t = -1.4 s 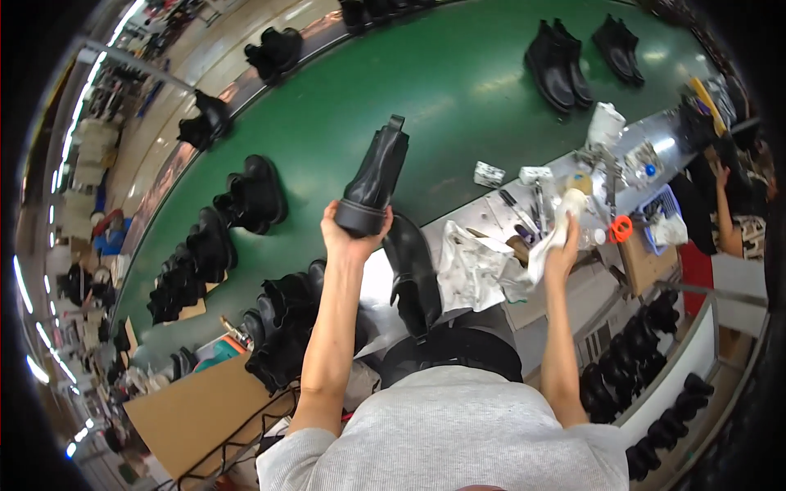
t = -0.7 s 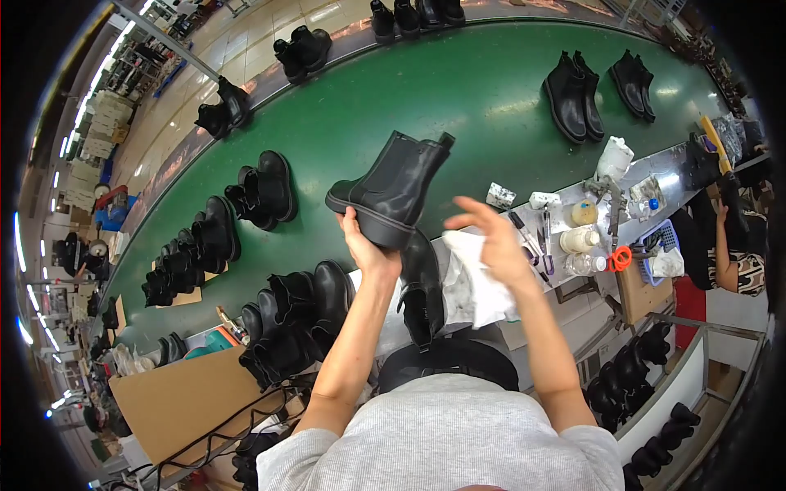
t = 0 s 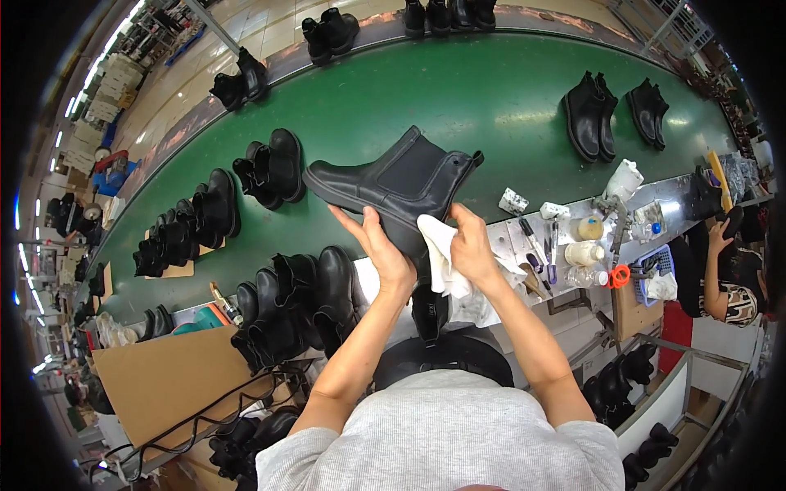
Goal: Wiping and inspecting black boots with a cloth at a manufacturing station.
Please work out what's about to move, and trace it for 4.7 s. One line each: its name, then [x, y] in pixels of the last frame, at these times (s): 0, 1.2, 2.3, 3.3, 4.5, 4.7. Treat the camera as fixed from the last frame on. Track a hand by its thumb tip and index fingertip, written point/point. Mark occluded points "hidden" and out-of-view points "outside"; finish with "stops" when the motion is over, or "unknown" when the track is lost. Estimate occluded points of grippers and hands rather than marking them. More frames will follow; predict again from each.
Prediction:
black ankle boot (first pair, left): [395, 182] [405, 289] [383, 246] [389, 230] [356, 265] [383, 259]
black ankle boot (first pair, right): [429, 301] [443, 269] [436, 236] [454, 209] [447, 236] [426, 245]
white cloth with yellowish stains: [445, 257] [546, 240] stops
left hand: [362, 210]/[331, 206] [382, 303]/[377, 293] [361, 263]/[372, 251] [365, 227]/[378, 229] [356, 260]/[378, 251] [360, 260]/[377, 266]
right hand: [434, 225]/[440, 218] [448, 254]/[447, 264] [465, 235]/[459, 225] [465, 186]/[441, 197] [458, 246]/[455, 223] [447, 258]/[454, 233]

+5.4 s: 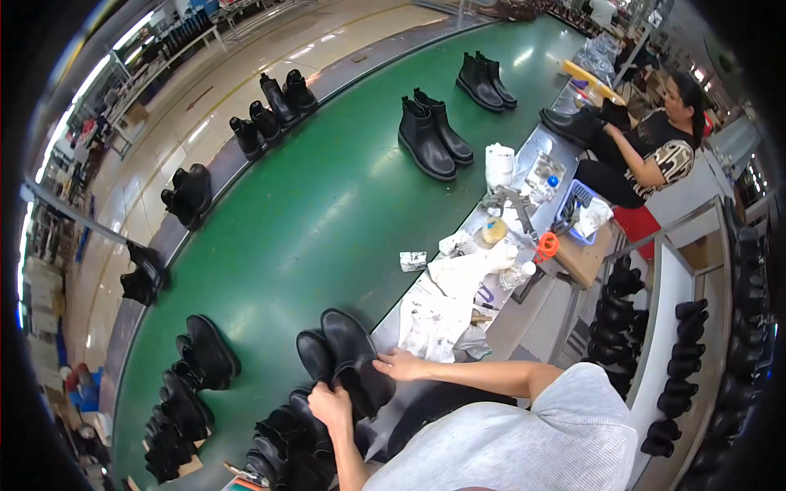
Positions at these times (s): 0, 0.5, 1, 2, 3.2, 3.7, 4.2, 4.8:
black ankle boot (first pair, left): [317, 358] [230, 306] [229, 311] [229, 324] stops
black ankle boot (first pair, right): [357, 360] [252, 307] stops
black ankle boot (second pair, left): hidden hidden hidden [597, 408] [371, 381] [351, 336] [311, 341] [312, 373]
black ankle boot (second pair, right): hidden hidden hidden [628, 387] [414, 352] [378, 313] [407, 316] [355, 315]
left hand: [335, 381]/[328, 392] [219, 311]/[207, 316] [269, 325]/[248, 303] [574, 389]/[573, 364] [363, 395]/[374, 390] [339, 357]/[356, 343] [308, 368]/[328, 356] [313, 396]/[338, 377]
right hand: [375, 361]/[380, 353] [437, 338]/[439, 329] [606, 418]/[617, 419] [629, 408]/[629, 408] [422, 349]/[427, 347] [397, 295]/[387, 318] [427, 309]/[408, 318] [385, 298]/[372, 331]

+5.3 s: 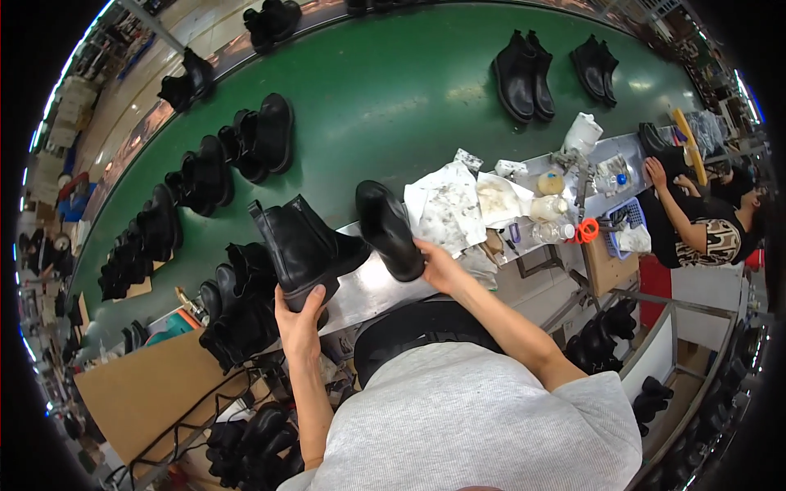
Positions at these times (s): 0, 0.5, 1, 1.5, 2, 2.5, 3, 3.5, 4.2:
black ankle boot (second pair, left): [303, 250] [312, 234] [316, 218] [325, 206] [335, 207] [336, 199] [337, 206] [356, 230] [353, 225]
white cloth with dark smudges: [446, 207] [446, 207] [432, 241] [527, 253] [553, 297] [552, 287] [545, 278] [248, 322] [195, 266]
left hand: [322, 288]/[297, 274] [329, 266]/[287, 253] [334, 254]/[291, 238] [332, 239]/[296, 220] [338, 241]/[302, 221] [333, 232]/[299, 209] [343, 241]/[309, 215] [378, 274]/[320, 240] [372, 260]/[317, 226]
right hand: [419, 236]/[403, 242] [447, 201]/[437, 182] [433, 207]/[427, 199] [478, 193]/[474, 180] [545, 271]/[545, 260] [542, 272]/[553, 254] [565, 245]/[564, 232] [380, 259]/[357, 220] [376, 230]/[349, 206]

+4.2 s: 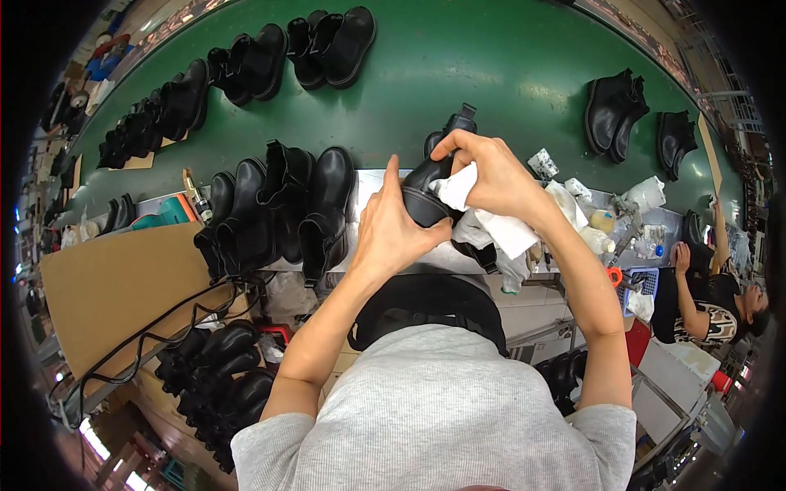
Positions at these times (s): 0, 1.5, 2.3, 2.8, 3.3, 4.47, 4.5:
black ankle boot (second pair, left): [435, 178] [407, 163] [400, 156] [401, 189] [406, 191] [419, 191] [415, 193]
white cloth with dark smudges: [489, 217] [453, 201] [444, 190] [450, 177] [462, 177] [463, 234] [460, 233]
left hand: [442, 224]/[389, 161] [410, 194]/[372, 143] [398, 180]/[370, 136] [394, 158]/[388, 135] [401, 170]/[397, 140] [419, 218]/[379, 137] [419, 219]/[379, 138]
right hand: [460, 195]/[439, 157] [419, 174]/[408, 138] [414, 167]/[399, 126] [418, 147]/[409, 127] [430, 152]/[409, 133] [434, 197]/[418, 166] [433, 198]/[419, 168]

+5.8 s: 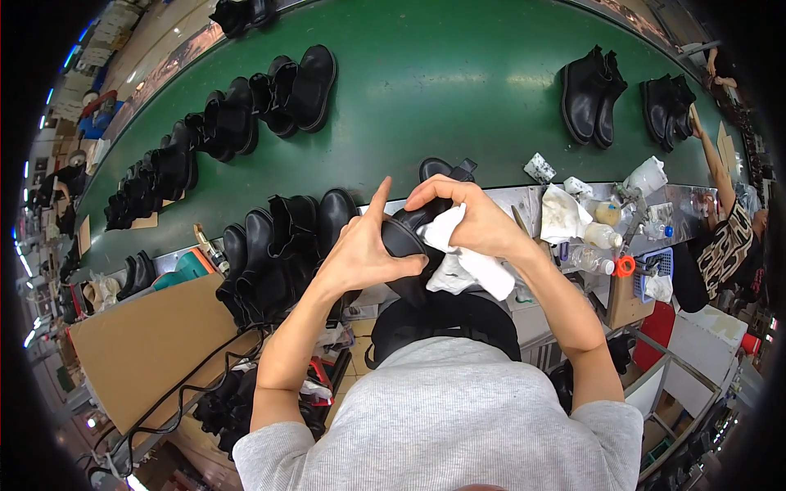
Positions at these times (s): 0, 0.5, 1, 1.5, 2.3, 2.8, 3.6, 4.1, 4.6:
black ankle boot (second pair, left): [413, 237] [411, 239] [409, 239] [402, 244] [400, 242] [399, 243] [396, 244] [394, 244] [397, 252]
white cloth with dark smudges: [464, 259] [460, 257] [458, 261] [446, 248] [449, 255] [449, 253] [442, 250] [442, 252] [450, 265]
left hand: [417, 263]/[379, 183] [418, 261]/[384, 182] [410, 253]/[384, 184] [405, 241]/[384, 178] [406, 248]/[385, 182] [405, 247]/[383, 183] [403, 250]/[383, 185] [389, 238]/[380, 182] [408, 263]/[377, 191]
right hand: [432, 238]/[413, 212] [430, 234]/[414, 208] [430, 242]/[408, 209] [421, 213]/[405, 197] [426, 222]/[401, 200] [419, 217]/[402, 199] [418, 218]/[401, 198] [413, 223]/[390, 190] [425, 233]/[404, 210]

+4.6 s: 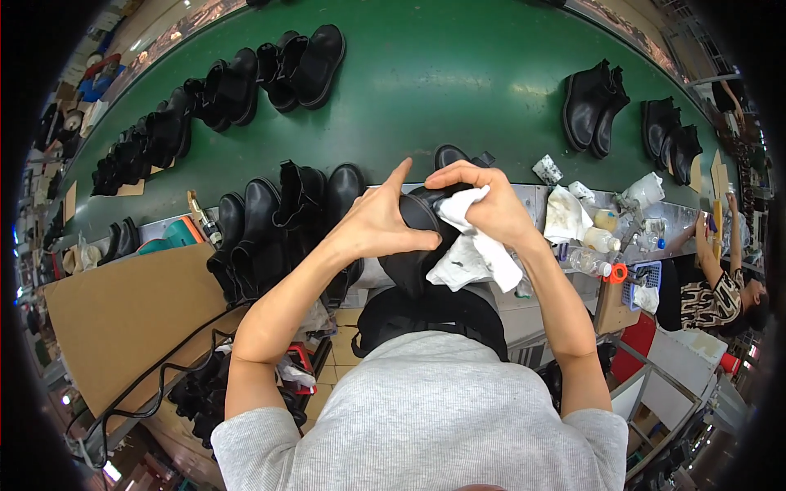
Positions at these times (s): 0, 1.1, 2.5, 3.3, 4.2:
white cloth with dark smudges: [472, 248] [457, 225] [454, 240] [454, 250] [470, 255]
left hand: [430, 242]/[398, 168] [409, 214]/[401, 164] [422, 229]/[399, 169] [409, 225]/[395, 172] [430, 248]/[399, 179]
right hand: [449, 213]/[430, 187] [438, 193]/[411, 170] [442, 201]/[420, 179] [439, 226]/[412, 179] [451, 223]/[428, 192]

